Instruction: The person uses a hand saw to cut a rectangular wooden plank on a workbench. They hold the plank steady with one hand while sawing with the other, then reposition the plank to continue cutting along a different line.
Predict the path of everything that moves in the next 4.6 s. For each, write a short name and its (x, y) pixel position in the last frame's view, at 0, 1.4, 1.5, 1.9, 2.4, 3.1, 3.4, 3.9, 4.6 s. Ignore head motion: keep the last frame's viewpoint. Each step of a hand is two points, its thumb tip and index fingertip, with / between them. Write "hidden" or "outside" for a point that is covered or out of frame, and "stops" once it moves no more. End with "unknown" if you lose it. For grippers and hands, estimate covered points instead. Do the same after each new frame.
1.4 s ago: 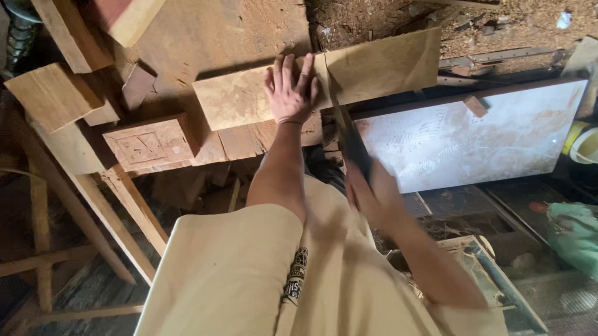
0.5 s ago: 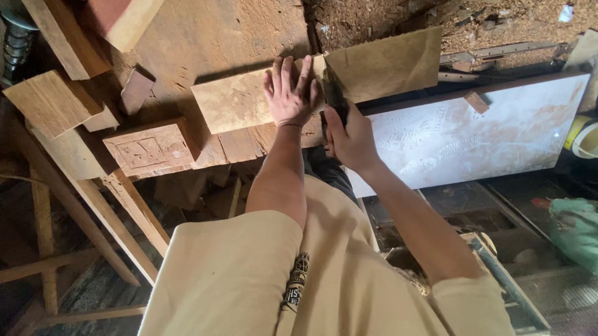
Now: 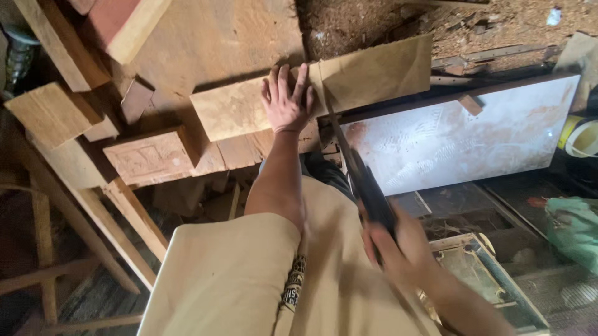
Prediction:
hand saw with black and orange handle: (357, 173) (352, 172) (348, 164) (337, 142) (329, 119) (338, 131) (329, 120) (331, 111) (332, 103)
right hand: (370, 217)/(362, 208) (362, 230)/(357, 219) (354, 210)/(351, 203) (340, 179)/(338, 174) (331, 153)/(328, 149) (339, 161)/(339, 161) (330, 142)/(329, 147) (332, 134)/(329, 134) (330, 126)/(329, 128)

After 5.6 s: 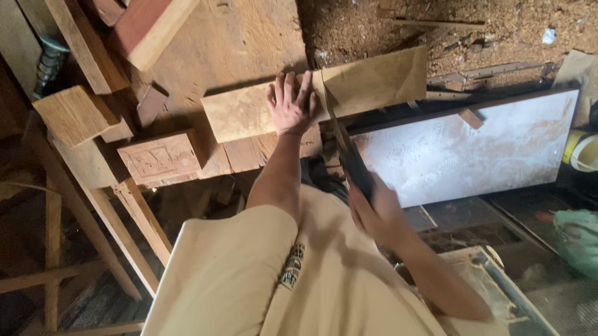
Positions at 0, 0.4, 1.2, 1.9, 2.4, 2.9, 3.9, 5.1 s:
hand saw with black and orange handle: (347, 149) (343, 144) (345, 145) (349, 141) (350, 152) (335, 113) (351, 150) (329, 114)
long pale wooden plank: (317, 96) (312, 96) (314, 94) (312, 93) (313, 89) (310, 92) (312, 87) (303, 80)
left hand: (311, 96)/(306, 71) (310, 95)/(304, 71) (310, 93)/(303, 69) (310, 93)/(305, 68) (309, 90)/(304, 66) (309, 91)/(304, 65) (309, 86)/(301, 62) (303, 79)/(292, 57)
right hand: (350, 185)/(347, 179) (352, 175)/(349, 175) (347, 172)/(345, 169) (354, 169)/(349, 166) (353, 186)/(348, 179) (330, 135)/(330, 137) (346, 179)/(350, 176) (348, 136)/(342, 140)

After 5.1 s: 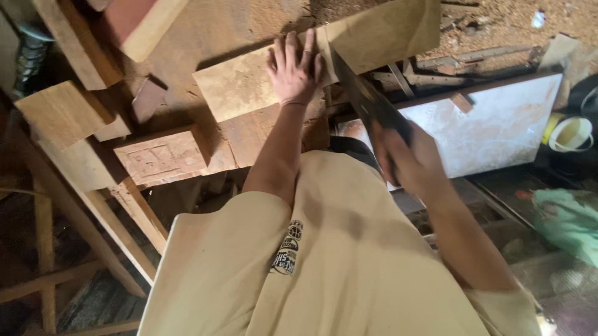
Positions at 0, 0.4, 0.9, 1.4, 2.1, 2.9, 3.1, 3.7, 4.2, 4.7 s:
hand saw with black and orange handle: (367, 100) (373, 97) (352, 75) (368, 65) (365, 63) (344, 37) (345, 41) (370, 72) (364, 34) (372, 35)
long pale wooden plank: (321, 57) (320, 55) (322, 59) (327, 40) (313, 14) (306, 5) (308, 1) (320, 23) (327, 2) (333, 5)
left hand: (321, 56)/(312, 29) (318, 52)/(309, 25) (325, 52)/(318, 24) (326, 42)/(319, 12) (306, 8)/outside outside outside (316, 19)/outside (318, 8)/outside (329, 6)/outside
right hand: (390, 127)/(375, 130) (401, 122)/(385, 125) (364, 85)/(357, 92) (373, 91)/(366, 95) (375, 96)/(368, 92) (353, 58)/(350, 62) (362, 68)/(357, 70) (405, 101)/(394, 97) (382, 67)/(373, 70) (384, 61)/(378, 62)

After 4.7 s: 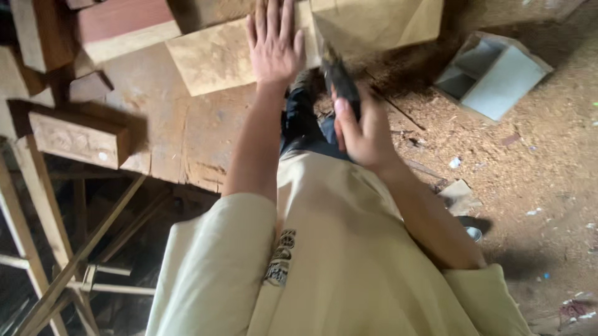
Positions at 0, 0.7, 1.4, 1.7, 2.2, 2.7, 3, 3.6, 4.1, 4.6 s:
hand saw with black and orange handle: (336, 73) (351, 101) (342, 86) (333, 65) (357, 116) (343, 92) (359, 107) (354, 100) (351, 83) (346, 88)
long pale wooden plank: (306, 35) (318, 46) (318, 53) (312, 50) (308, 37) (308, 36) (311, 35) (315, 39) (315, 43) (310, 38)
left hand: (302, 34)/(289, 0) (308, 43)/(297, 9) (309, 43)/(300, 9) (308, 46)/(300, 10) (307, 37)/(293, 3) (313, 50)/(287, 0) (312, 78)/(284, 11) (309, 79)/(286, 13) stops
right hand: (343, 103)/(337, 102) (367, 144)/(358, 137) (344, 114)/(339, 112) (348, 84)/(338, 94) (374, 167)/(365, 156) (361, 135)/(353, 127) (377, 159)/(379, 143) (366, 145)/(370, 125) (348, 113)/(354, 97) (352, 125)/(359, 111)

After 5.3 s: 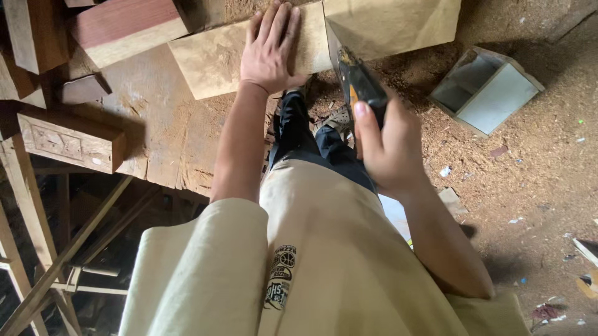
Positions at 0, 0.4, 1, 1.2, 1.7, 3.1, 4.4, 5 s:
hand saw with black and orange handle: (351, 73) (369, 129) (371, 135) (334, 55) (358, 97) (346, 70) (331, 52) (330, 57)
long pale wooden plank: (317, 37) (310, 39) (303, 37) (299, 37) (311, 42) (303, 36) (305, 40) (305, 44)
left hand: (307, 77)/(292, 6) (305, 76)/(290, 7) (304, 75)/(289, 5) (305, 75)/(288, 13) (302, 78)/(286, 10) (304, 81)/(288, 10) (302, 78)/(287, 14) (304, 82)/(292, 19)
right hand: (359, 111)/(360, 101) (393, 181)/(391, 168) (396, 184)/(392, 168) (341, 78)/(339, 83) (373, 124)/(366, 121) (363, 100)/(357, 105) (335, 77)/(335, 75) (342, 78)/(339, 81)

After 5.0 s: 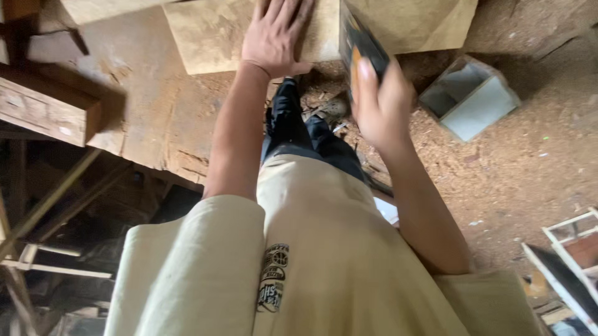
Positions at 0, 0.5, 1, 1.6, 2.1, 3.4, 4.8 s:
hand saw with black and orange handle: (357, 45) (397, 138) (395, 118) (391, 93) (370, 34) (404, 124) (386, 90)
long pale wooden plank: (321, 27) (323, 27) (330, 21) (326, 25) (331, 27) (327, 20) (335, 28)
right hand: (368, 70)/(362, 72) (425, 204)/(419, 187) (410, 171)/(400, 154) (405, 133)/(394, 130) (368, 59)/(364, 68) (434, 198)/(420, 175) (395, 124)/(389, 109)

